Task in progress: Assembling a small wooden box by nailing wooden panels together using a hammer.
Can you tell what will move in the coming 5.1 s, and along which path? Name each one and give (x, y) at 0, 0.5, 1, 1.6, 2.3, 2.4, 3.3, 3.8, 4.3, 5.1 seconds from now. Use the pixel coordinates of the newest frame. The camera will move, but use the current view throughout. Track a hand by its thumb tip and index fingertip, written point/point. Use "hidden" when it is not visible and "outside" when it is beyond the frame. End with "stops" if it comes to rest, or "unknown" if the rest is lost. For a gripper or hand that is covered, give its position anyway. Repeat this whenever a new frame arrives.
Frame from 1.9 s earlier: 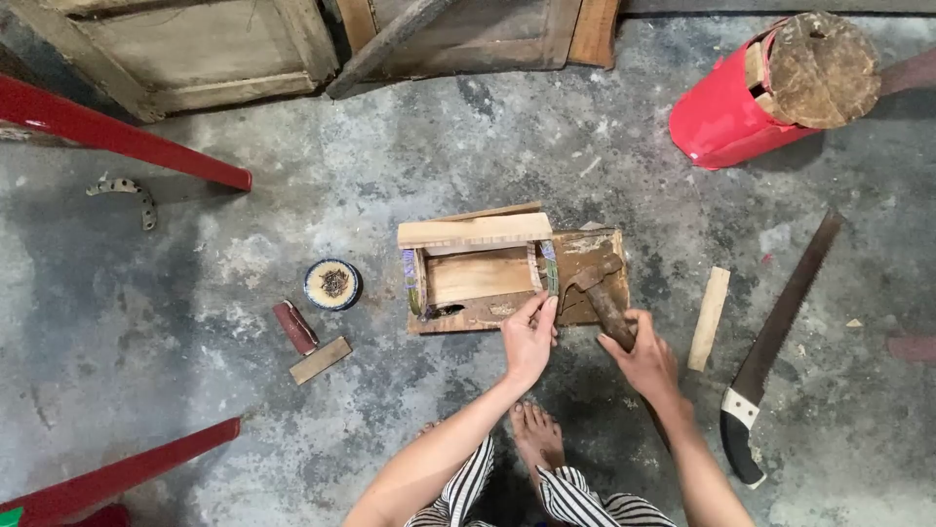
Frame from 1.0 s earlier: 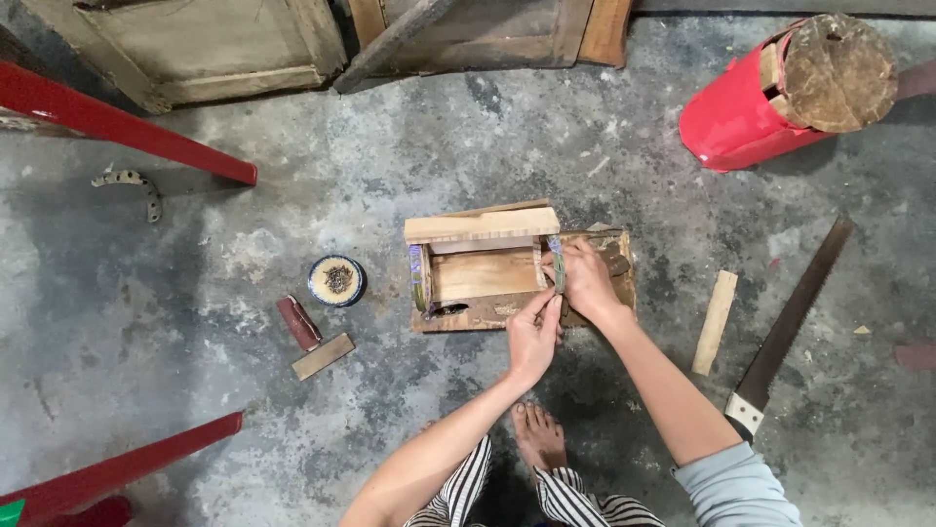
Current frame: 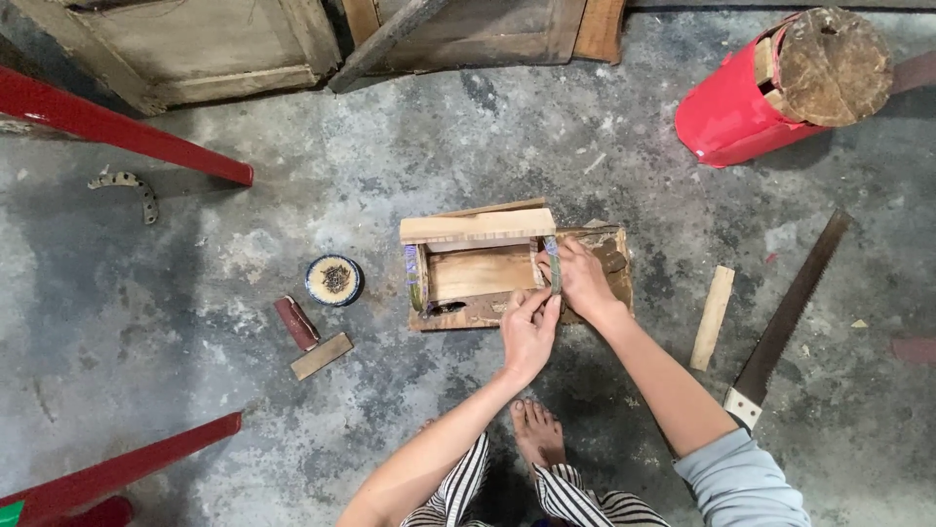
claw hammer: (619, 341) (619, 341) (619, 341) (622, 321) (579, 326) (579, 328) (582, 329) stops
right hand: (532, 263)/(541, 268) (539, 267)/(547, 272) (612, 315)/(629, 293) (620, 324)/(629, 341) (573, 331)/(585, 321) (572, 330)/(583, 321) (578, 328)/(587, 319) (577, 331)/(584, 323) (572, 332)/(580, 323) (572, 330)/(580, 317)

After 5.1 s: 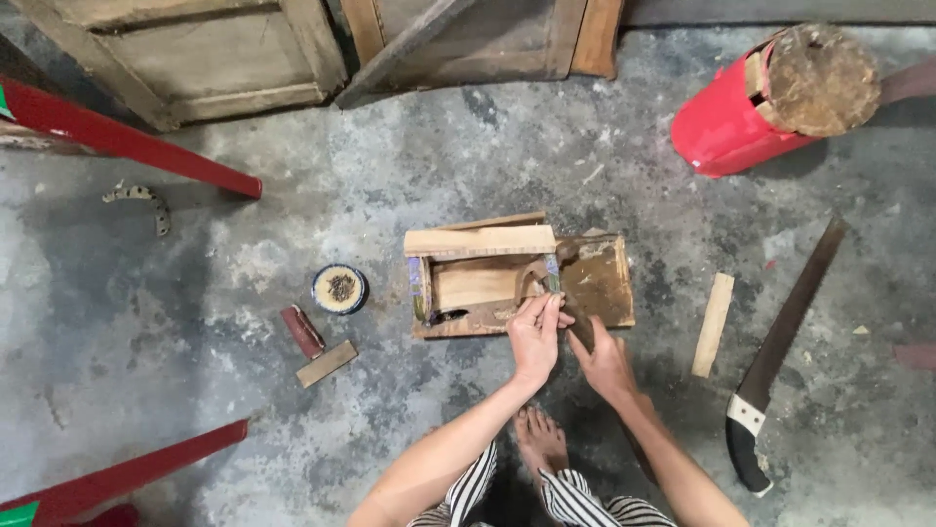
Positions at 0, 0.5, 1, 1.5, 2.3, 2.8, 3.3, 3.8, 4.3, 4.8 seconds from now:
claw hammer: (579, 325) (586, 325) (580, 328) (580, 327) (613, 319) (611, 333) (604, 329) (580, 328) stops
right hand: (572, 337)/(580, 324) (578, 334)/(585, 328) (572, 342)/(582, 332) (570, 338)/(579, 332) (601, 326)/(613, 330) (603, 347)/(612, 353) (595, 335)/(600, 342) (570, 337)/(578, 326) stops

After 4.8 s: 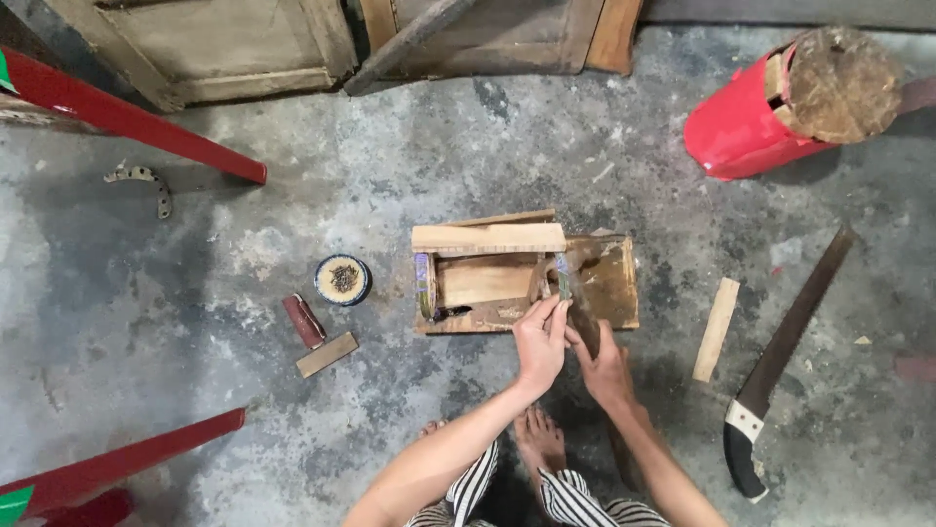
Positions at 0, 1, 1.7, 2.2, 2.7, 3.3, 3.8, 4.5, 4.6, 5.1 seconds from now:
claw hammer: (585, 325) (609, 336) (629, 456) (632, 440) stops
partly assembled wooden box: (488, 269) (493, 274) (494, 286) (498, 296) (499, 286) (491, 294) (490, 283) stops
left hand: (562, 305)/(570, 295) (570, 309)/(576, 304) (574, 317)/(576, 318) (568, 366)/(567, 318) (454, 274)/(430, 266) (437, 296)/(443, 284) stops
right hand: (576, 341)/(584, 326) (598, 351)/(609, 355) (638, 486)/(654, 471) (544, 301)/(562, 268) (569, 291)/(562, 275) (557, 307)/(554, 293) (589, 232)/(585, 225) (561, 257)/(550, 226) stops

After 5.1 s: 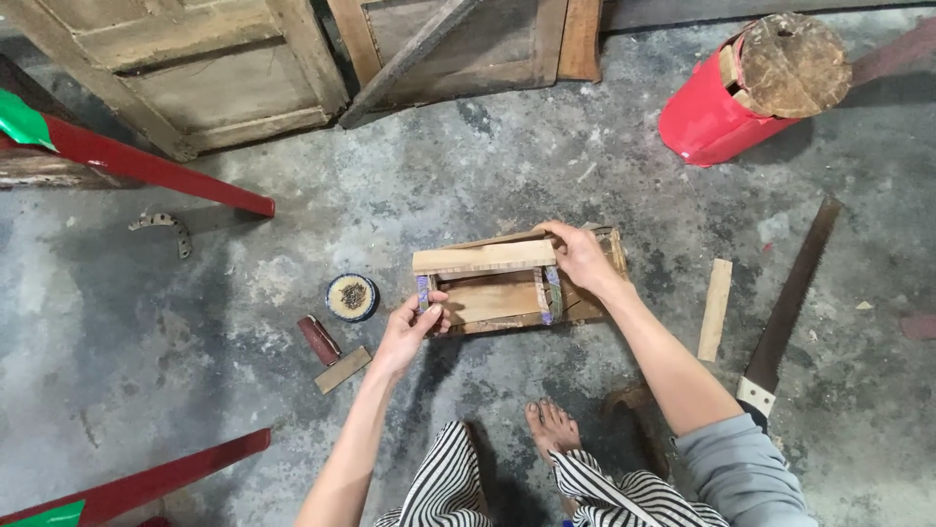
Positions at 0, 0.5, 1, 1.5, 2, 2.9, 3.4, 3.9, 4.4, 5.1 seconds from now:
left hand: (438, 309)/(443, 298) (439, 310)/(445, 299) (438, 309)/(442, 298) (438, 308)/(442, 297) (438, 308)/(443, 297) (413, 253)/(413, 262) (413, 248)/(414, 245) (414, 244)/(418, 247) (417, 244)/(418, 247) (416, 243)/(423, 238)

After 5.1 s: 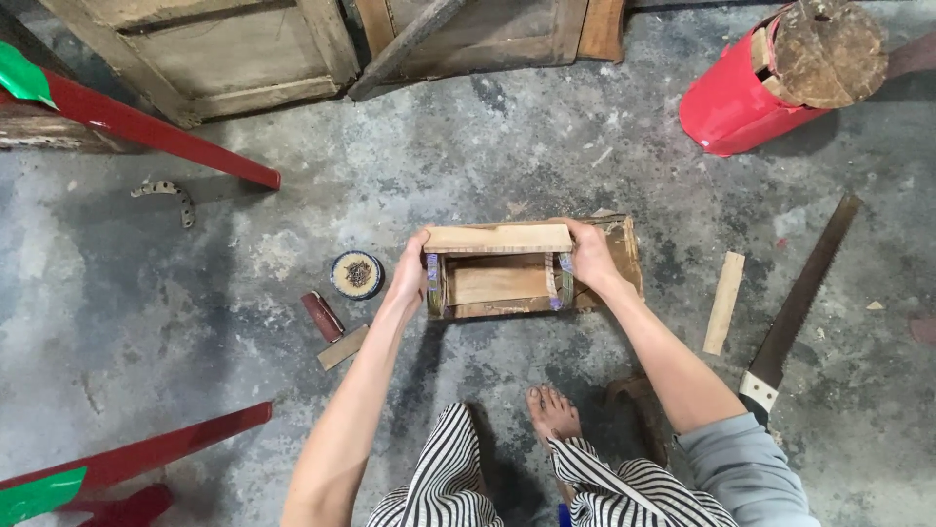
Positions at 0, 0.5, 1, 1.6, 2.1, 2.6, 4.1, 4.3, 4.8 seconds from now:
partly assembled wooden box: (499, 269) (499, 269) (499, 270) (500, 270) (505, 265) (500, 258) (503, 245) (504, 252) (504, 256)
right hand: (559, 239)/(544, 226) (564, 242)/(542, 227) (573, 257)/(557, 225) (550, 288)/(554, 268) (557, 276)/(559, 260) (545, 276)/(554, 255) (575, 233)/(575, 221) (573, 236)/(572, 225) (574, 239)/(566, 236)

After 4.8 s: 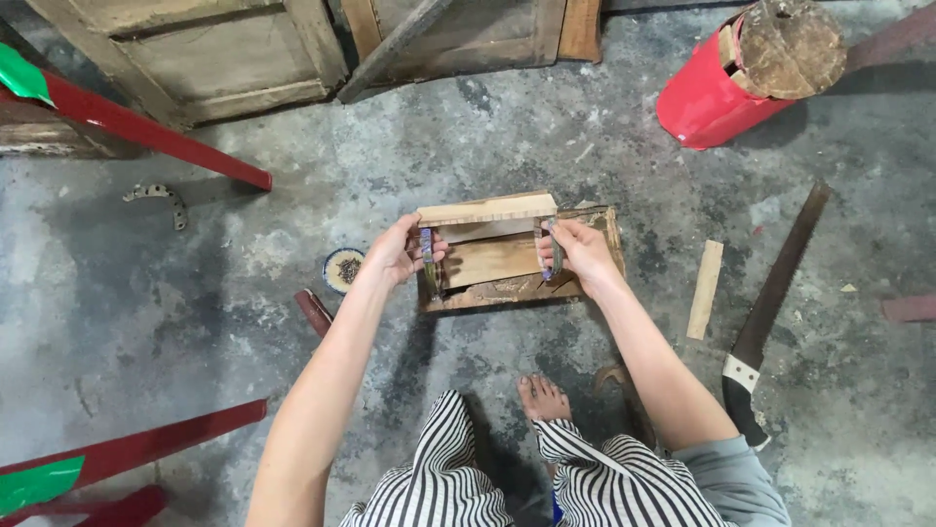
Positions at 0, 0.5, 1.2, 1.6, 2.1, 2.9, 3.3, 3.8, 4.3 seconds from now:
pale wooden slat: (705, 290) (705, 290) (705, 290) (694, 292) (689, 285) (510, 314) (497, 304) (487, 303) (487, 302)
left hand: (415, 211)/(427, 228) (414, 228)/(424, 242) (417, 264)/(425, 263) (411, 266)/(414, 274) (417, 260)/(422, 266) (427, 274)/(432, 282) (427, 277)/(431, 286) (438, 286)/(441, 288) (433, 288)/(442, 289)
right hand: (554, 225)/(547, 224) (552, 237)/(543, 236) (658, 297)/(655, 291) (672, 319)/(691, 315) (678, 321)/(699, 313) (555, 321)/(547, 299) (548, 311)/(554, 290) (541, 305)/(553, 287) (536, 303)/(550, 292)

